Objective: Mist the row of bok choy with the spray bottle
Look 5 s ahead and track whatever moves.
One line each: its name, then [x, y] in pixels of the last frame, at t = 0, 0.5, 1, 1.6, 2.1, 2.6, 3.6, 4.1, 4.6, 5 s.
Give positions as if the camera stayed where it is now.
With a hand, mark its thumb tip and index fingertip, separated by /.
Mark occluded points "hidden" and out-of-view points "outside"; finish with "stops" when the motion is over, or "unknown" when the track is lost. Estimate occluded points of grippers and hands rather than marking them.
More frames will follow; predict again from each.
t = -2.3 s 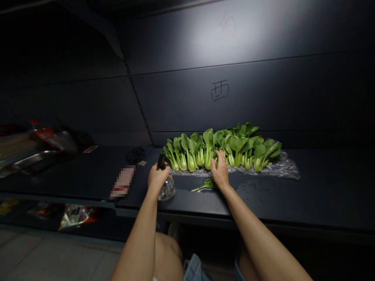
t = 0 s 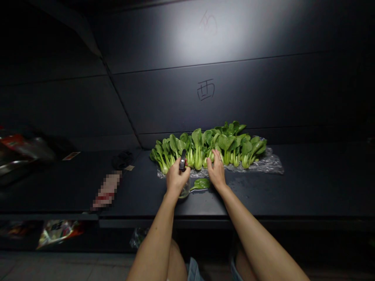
clear spray bottle with black nozzle: [183, 180] [186, 178] [187, 177] [189, 175] [194, 175] [198, 176] [203, 179] [206, 180] [209, 180] [211, 178]
left hand: [188, 167]/[187, 163] [190, 161]/[187, 158] [191, 161]/[190, 157] [192, 160]/[192, 157] [197, 159]/[197, 154] [202, 161]/[201, 157] [208, 167]/[209, 162] [213, 168]/[212, 165] [216, 169]/[216, 166] [218, 167]/[218, 163]
right hand: [208, 158]/[211, 150] [209, 158]/[212, 150] [210, 158]/[213, 150] [213, 157]/[215, 150] [219, 157]/[220, 149] [222, 156]/[224, 148] [226, 156]/[228, 148] [230, 156]/[231, 149] [232, 156]/[234, 149] [239, 156]/[241, 149]

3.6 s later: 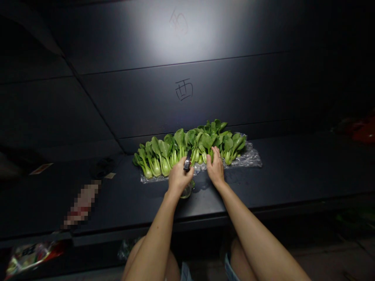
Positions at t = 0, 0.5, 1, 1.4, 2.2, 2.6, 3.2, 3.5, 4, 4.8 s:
clear spray bottle with black nozzle: [186, 180] [189, 181] [192, 180] [194, 178] [201, 173] [203, 173] [205, 166] [208, 166] [210, 169] [210, 172]
left hand: [191, 167]/[192, 163] [195, 169]/[195, 165] [199, 169]/[199, 165] [201, 166]/[201, 163] [207, 161]/[208, 157] [209, 160]/[210, 156] [211, 153]/[210, 148] [214, 153]/[214, 149] [216, 157]/[217, 154] [220, 161]/[220, 158]
right hand: [208, 155]/[211, 147] [212, 155]/[214, 147] [215, 155]/[216, 147] [221, 154]/[223, 147] [225, 152]/[229, 145] [227, 152]/[231, 145] [230, 152]/[233, 144] [231, 152]/[235, 144] [235, 153]/[241, 144] [243, 153]/[243, 148]

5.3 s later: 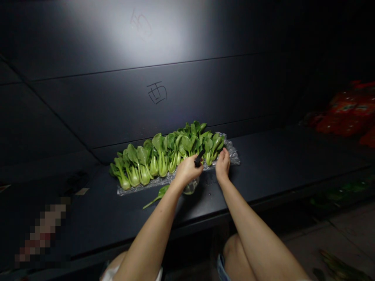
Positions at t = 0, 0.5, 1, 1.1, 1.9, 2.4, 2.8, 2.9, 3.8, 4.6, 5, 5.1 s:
clear spray bottle with black nozzle: [191, 177] [188, 177] [175, 179] [173, 180] [158, 186] [154, 187] [161, 185] stops
left hand: [201, 166]/[201, 164] [196, 165]/[196, 162] [183, 165]/[183, 161] [180, 165]/[180, 160] [166, 166]/[164, 163] [160, 168]/[160, 164] [166, 167]/[165, 162] [170, 167]/[168, 162] [152, 179]/[142, 158] [147, 176]/[136, 157] [148, 173]/[142, 163] [143, 170]/[141, 170]
right hand: [222, 152]/[222, 147] [220, 152]/[219, 147] [213, 151]/[213, 146] [211, 151]/[211, 146] [201, 153]/[201, 147] [195, 155]/[196, 148] [192, 156]/[194, 150] [192, 156]/[194, 149] [183, 159]/[188, 146] [182, 165]/[184, 144] [178, 163]/[183, 152] [174, 160]/[179, 158]

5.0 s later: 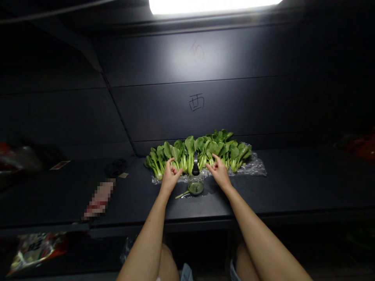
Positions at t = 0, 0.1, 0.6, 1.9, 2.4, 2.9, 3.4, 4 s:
left hand: [182, 168]/[176, 159] [180, 163]/[176, 164] [161, 148]/[170, 171] [159, 158]/[177, 165] [163, 160]/[176, 165] [159, 163]/[167, 167] [161, 163]/[167, 166] [158, 168]/[157, 163]
right hand: [207, 164]/[211, 154] [207, 160]/[209, 159] [224, 143]/[217, 166] [190, 169]/[193, 158] [191, 167]/[192, 161] [191, 162]/[191, 164] [189, 163]/[190, 168] [183, 163]/[186, 167]

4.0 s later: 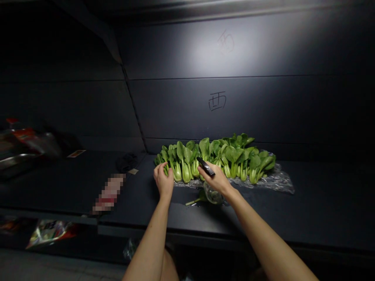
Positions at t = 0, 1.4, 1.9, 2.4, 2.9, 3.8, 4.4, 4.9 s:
clear spray bottle with black nozzle: [212, 186] [199, 191] [196, 193] [197, 192] [205, 189] [213, 185] [219, 184] [222, 185]
left hand: [169, 169]/[168, 163] [161, 172]/[162, 166] [161, 172]/[163, 167] [163, 174]/[165, 167] [167, 172]/[167, 164] [174, 171]/[174, 163] [179, 171]/[178, 162] [189, 171]/[189, 161]
right hand: [198, 168]/[200, 172] [180, 179]/[182, 178] [177, 181]/[180, 179] [178, 180]/[180, 177] [188, 175]/[191, 175] [200, 167]/[202, 170] [207, 166]/[209, 170] [211, 165]/[212, 169]

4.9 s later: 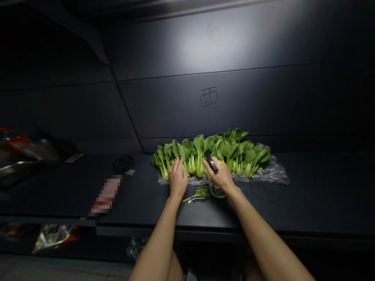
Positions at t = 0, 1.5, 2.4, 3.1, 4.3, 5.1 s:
clear spray bottle with black nozzle: [217, 180] [225, 183] [234, 184] [237, 183] [242, 185] [240, 187]
left hand: [184, 168]/[184, 159] [192, 168]/[194, 159] [197, 168]/[199, 159] [199, 168]/[201, 159] [201, 169]/[202, 160] [204, 170]/[205, 160]
right hand: [205, 161]/[207, 165] [213, 163]/[215, 168] [222, 164]/[222, 170] [226, 162]/[227, 167] [230, 162]/[231, 169] [225, 166]/[227, 172]

